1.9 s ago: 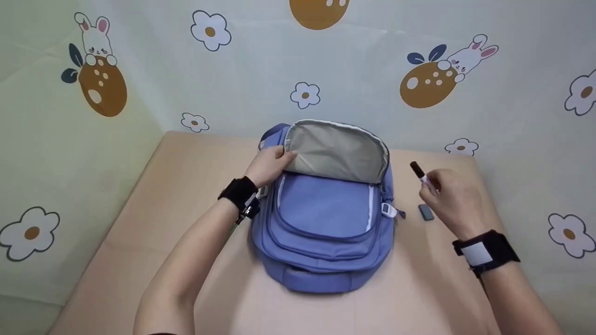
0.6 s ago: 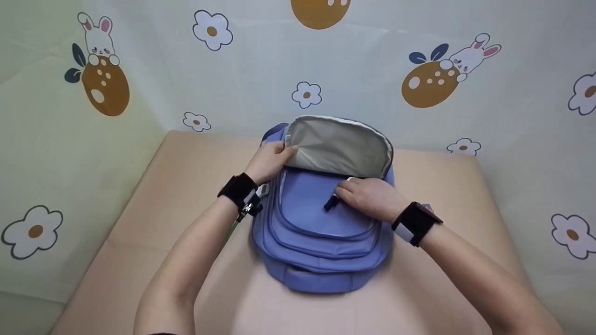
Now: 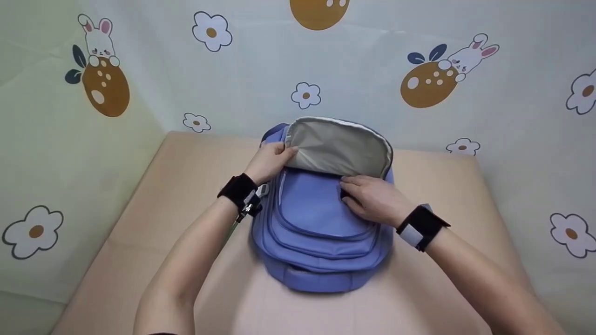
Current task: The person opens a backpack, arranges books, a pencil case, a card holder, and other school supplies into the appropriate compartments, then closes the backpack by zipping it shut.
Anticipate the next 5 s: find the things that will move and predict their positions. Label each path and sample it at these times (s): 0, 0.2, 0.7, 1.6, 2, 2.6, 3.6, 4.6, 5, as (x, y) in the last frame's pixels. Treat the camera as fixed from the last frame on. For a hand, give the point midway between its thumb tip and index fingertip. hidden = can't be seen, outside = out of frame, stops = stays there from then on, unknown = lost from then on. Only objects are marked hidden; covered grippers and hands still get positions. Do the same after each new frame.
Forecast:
small blue eraser: (426, 207) (426, 207) (425, 207) (425, 208) (426, 205) (398, 179) (325, 185) (329, 183) (329, 183)
right hand: (337, 195) (341, 192) (367, 193) (424, 213) (425, 209) (397, 183) (327, 189) (399, 164) (382, 171)

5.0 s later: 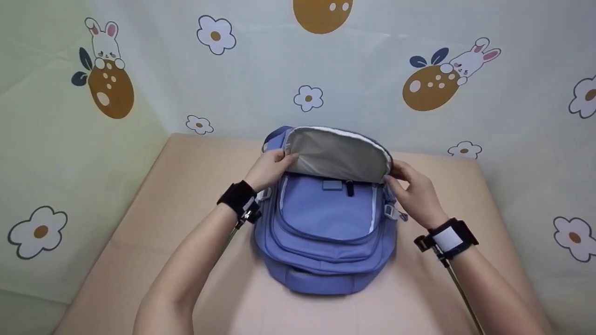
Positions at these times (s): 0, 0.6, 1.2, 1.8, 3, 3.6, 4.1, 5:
left hand: (286, 163) (289, 170) (283, 184) (280, 200) (361, 229) stops
right hand: (384, 173) (389, 182) (386, 198) (381, 216) (376, 222) (386, 199) (380, 192) (385, 214)

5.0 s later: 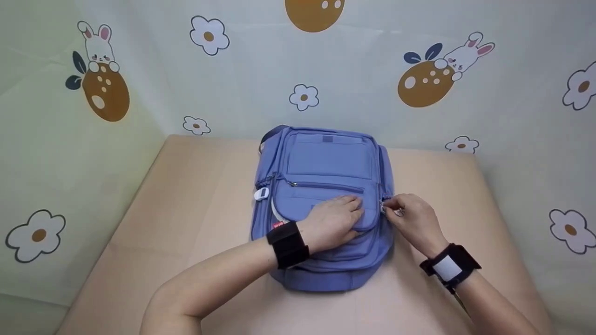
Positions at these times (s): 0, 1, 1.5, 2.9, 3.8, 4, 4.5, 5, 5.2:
left hand: (357, 224) (340, 226) (326, 226) (317, 227) (284, 222) stops
right hand: (382, 210) (380, 224) (380, 226) (359, 249) (353, 251) (339, 252) (304, 245) (331, 236) (346, 236)

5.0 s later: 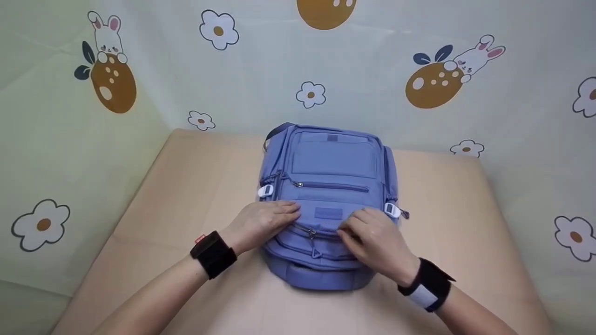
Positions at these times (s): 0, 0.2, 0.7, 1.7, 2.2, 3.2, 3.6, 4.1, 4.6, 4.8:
left hand: (291, 221) (291, 221) (292, 223) (301, 235) (274, 223) (278, 225) (273, 217) (268, 194) stops
right hand: (336, 234) (350, 235) (351, 238) (352, 238) (353, 237) (315, 235) (317, 235) (317, 236) (312, 234) (298, 227)

